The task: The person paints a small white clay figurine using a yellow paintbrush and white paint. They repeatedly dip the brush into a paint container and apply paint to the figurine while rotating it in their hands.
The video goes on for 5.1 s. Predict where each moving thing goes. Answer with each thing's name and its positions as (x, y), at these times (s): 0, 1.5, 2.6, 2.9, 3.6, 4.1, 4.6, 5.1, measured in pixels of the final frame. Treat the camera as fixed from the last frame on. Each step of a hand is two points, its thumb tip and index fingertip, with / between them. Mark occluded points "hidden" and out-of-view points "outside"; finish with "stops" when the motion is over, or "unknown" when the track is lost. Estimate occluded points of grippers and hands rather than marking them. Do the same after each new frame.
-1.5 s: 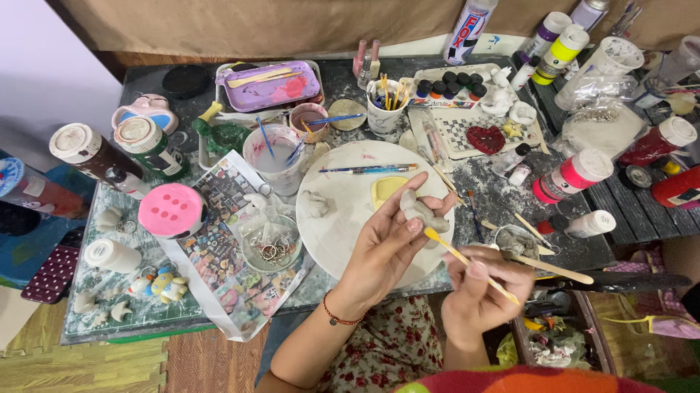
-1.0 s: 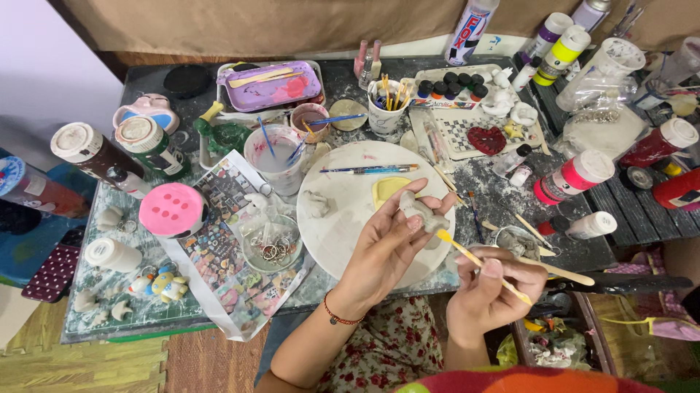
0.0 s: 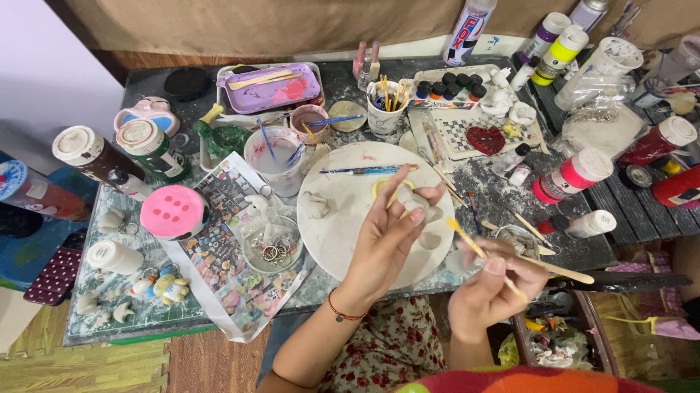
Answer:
yellow brush-like sculpting tool: (488, 260) (509, 258) (439, 273) (437, 274) (447, 272) (439, 264) (442, 278) (445, 267)
left hand: (418, 215)/(409, 168) (431, 225)/(423, 193) (427, 220)/(408, 190) (426, 218)/(410, 188) (428, 226)/(413, 190) (427, 229)/(413, 189) (427, 233)/(412, 190) (428, 232)/(410, 184)
right hand: (499, 257)/(504, 256) (533, 285)/(508, 250) (434, 261)/(451, 268) (435, 258)/(444, 263) (442, 259)/(456, 261) (429, 256)/(449, 261) (433, 261)/(448, 267) (438, 257)/(461, 262)

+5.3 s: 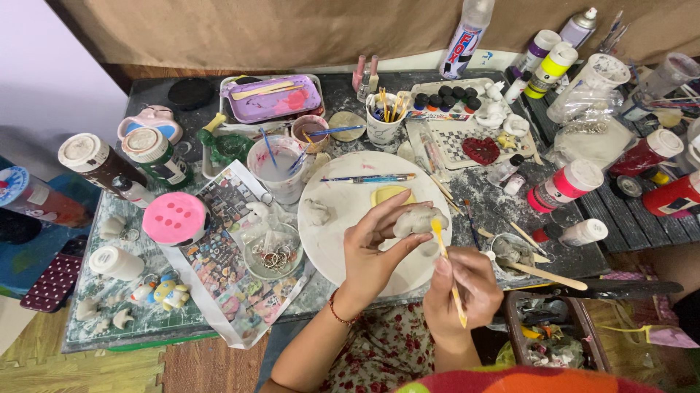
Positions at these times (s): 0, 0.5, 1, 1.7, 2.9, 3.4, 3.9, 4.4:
gray clay figurine: (420, 222) (417, 222) (418, 226) (431, 248) stops
yellow brush-like sculpting tool: (450, 273) (449, 280) (507, 278) (476, 265) (471, 265) (469, 265) (473, 267) (467, 263)
left hand: (422, 238)/(407, 192) (419, 238)/(407, 191) (423, 247)/(415, 209) (433, 264)/(432, 232) (430, 260)/(436, 235) (428, 261)/(431, 234) (433, 261)/(414, 219) (433, 257)/(435, 228)
right hand: (441, 261)/(464, 266) (442, 265)/(467, 269) (486, 272)/(492, 255) (432, 261)/(466, 268) (430, 259)/(461, 269) (429, 257)/(459, 267) (433, 260)/(463, 270) (437, 252)/(458, 267)

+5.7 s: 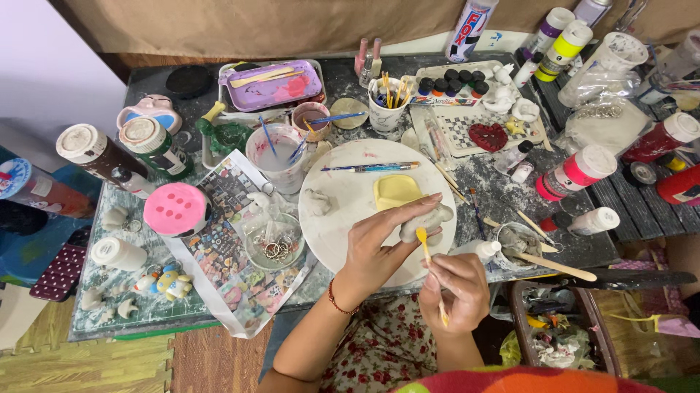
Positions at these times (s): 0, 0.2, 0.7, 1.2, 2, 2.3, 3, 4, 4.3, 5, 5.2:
gray clay figurine: (425, 222) (425, 221) (424, 222) (422, 223) (420, 217) (425, 224) (427, 231) (434, 237) (437, 241) stops
yellow brush-like sculpting tool: (433, 277) (436, 269) (446, 280) (438, 267) (503, 255) (491, 249) (480, 254) (496, 269) (506, 269) (516, 268) (520, 267)
left hand: (426, 235)/(430, 201) (428, 235)/(431, 202) (428, 236)/(431, 201) (423, 239)/(429, 205) (429, 239)/(431, 200) (429, 244)/(436, 214) (431, 250)/(441, 224) (436, 253)/(450, 218) (442, 258)/(454, 225) (450, 260)/(459, 226) (450, 258)/(459, 225)
right hand: (427, 269)/(443, 264) (432, 270)/(447, 265) (442, 276)/(457, 270) (435, 268)/(450, 263) (498, 253)/(500, 249) (486, 244)/(493, 242) (471, 254)/(480, 247) (487, 264)/(498, 255) (501, 266)/(510, 259) (514, 263)/(518, 255) (517, 263)/(523, 256)

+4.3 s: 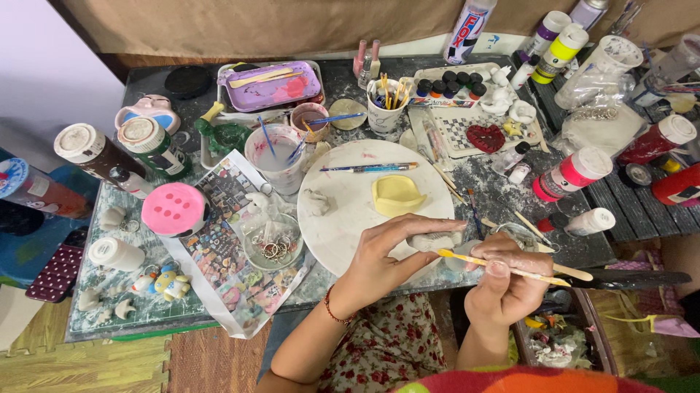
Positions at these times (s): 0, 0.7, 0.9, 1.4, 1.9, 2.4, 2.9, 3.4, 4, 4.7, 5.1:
gray clay figurine: (434, 240) (439, 241) (438, 241) (433, 238) (431, 239) (437, 240) (442, 246) (443, 253) (441, 256) (425, 252) (422, 252)
yellow brush-like sculpting tool: (503, 267) (513, 266) (517, 265) (505, 288) (514, 279) (487, 288) (505, 287) (520, 286) (529, 267) (507, 257) (529, 273)
left hand: (439, 257)/(452, 224) (447, 258)/(456, 225) (448, 257)/(456, 224) (435, 252)/(448, 219) (428, 252)/(446, 217) (430, 254)/(452, 223) (436, 257)/(457, 229) (437, 264)/(459, 237) (438, 267)/(456, 240) (432, 265)/(444, 236) (429, 265)/(440, 234)
right hand: (498, 264)/(507, 258) (510, 261)/(515, 254) (513, 261)/(519, 254) (497, 278)/(505, 269) (507, 275)/(521, 268) (471, 283)/(487, 270) (500, 285)/(513, 277) (515, 282)/(525, 272) (534, 263)/(527, 263) (511, 256)/(505, 261) (532, 267)/(524, 269)

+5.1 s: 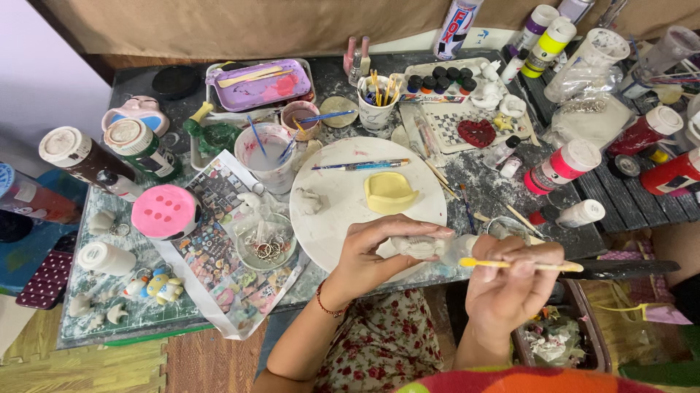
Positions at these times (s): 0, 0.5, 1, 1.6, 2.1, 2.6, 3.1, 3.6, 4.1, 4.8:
gray clay figurine: (412, 248) (413, 245) (427, 240) (424, 235) (425, 236) (430, 245) (426, 245) (426, 243) (428, 248) (419, 250)
yellow brush-like sculpting tool: (520, 265) (512, 257) (480, 280) (473, 282) (503, 273) (499, 262) (529, 265) (492, 273) (507, 263) (523, 257)
left hand: (419, 261)/(430, 229) (422, 259)/(431, 226) (432, 258)/(443, 227) (427, 251)/(438, 221) (430, 251)/(437, 215) (427, 249)/(433, 213) (427, 249)/(427, 207) (425, 249)/(428, 208) (423, 250)/(431, 208) (413, 257)/(422, 207)
right hand: (522, 259)/(514, 262) (512, 251)/(506, 255) (474, 273)/(481, 263) (466, 281)/(476, 265) (503, 272)/(506, 263) (494, 259)/(497, 251) (527, 262)/(522, 256) (485, 275)/(491, 259) (505, 262)/(504, 256) (530, 252)/(520, 257)

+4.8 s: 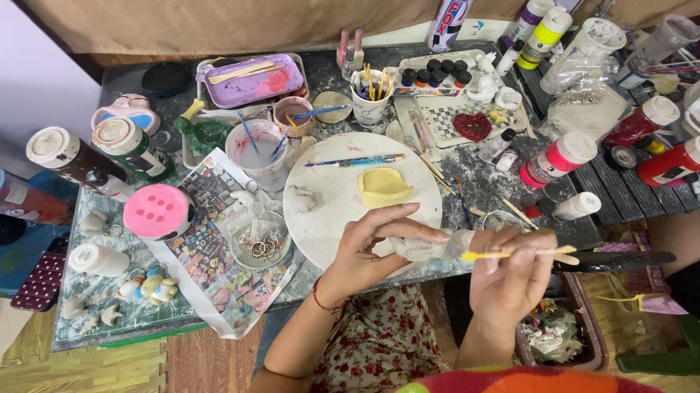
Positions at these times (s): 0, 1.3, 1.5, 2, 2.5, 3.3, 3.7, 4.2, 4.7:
gray clay figurine: (413, 248) (424, 248) (424, 248) (420, 244) (420, 243) (409, 210) (410, 211) (432, 216) (444, 226)
yellow brush-like sculpting tool: (517, 253) (484, 265) (488, 263) (492, 257) (502, 255) (485, 233) (469, 239) (478, 237) (483, 245)
left hand: (408, 254)/(416, 205) (418, 252)/(426, 214) (420, 253)/(425, 212) (420, 252)/(419, 202) (424, 254)/(425, 207) (415, 216)/(412, 182) (409, 213)/(417, 185) (407, 217)/(428, 181) (412, 225)/(436, 205)
right hand: (525, 249)/(514, 254) (478, 263)/(482, 258) (484, 262)/(485, 255) (490, 257)/(491, 253) (502, 253)/(501, 250) (455, 238)/(475, 215) (414, 235)/(460, 226) (416, 235)/(475, 225) (430, 233)/(482, 236)

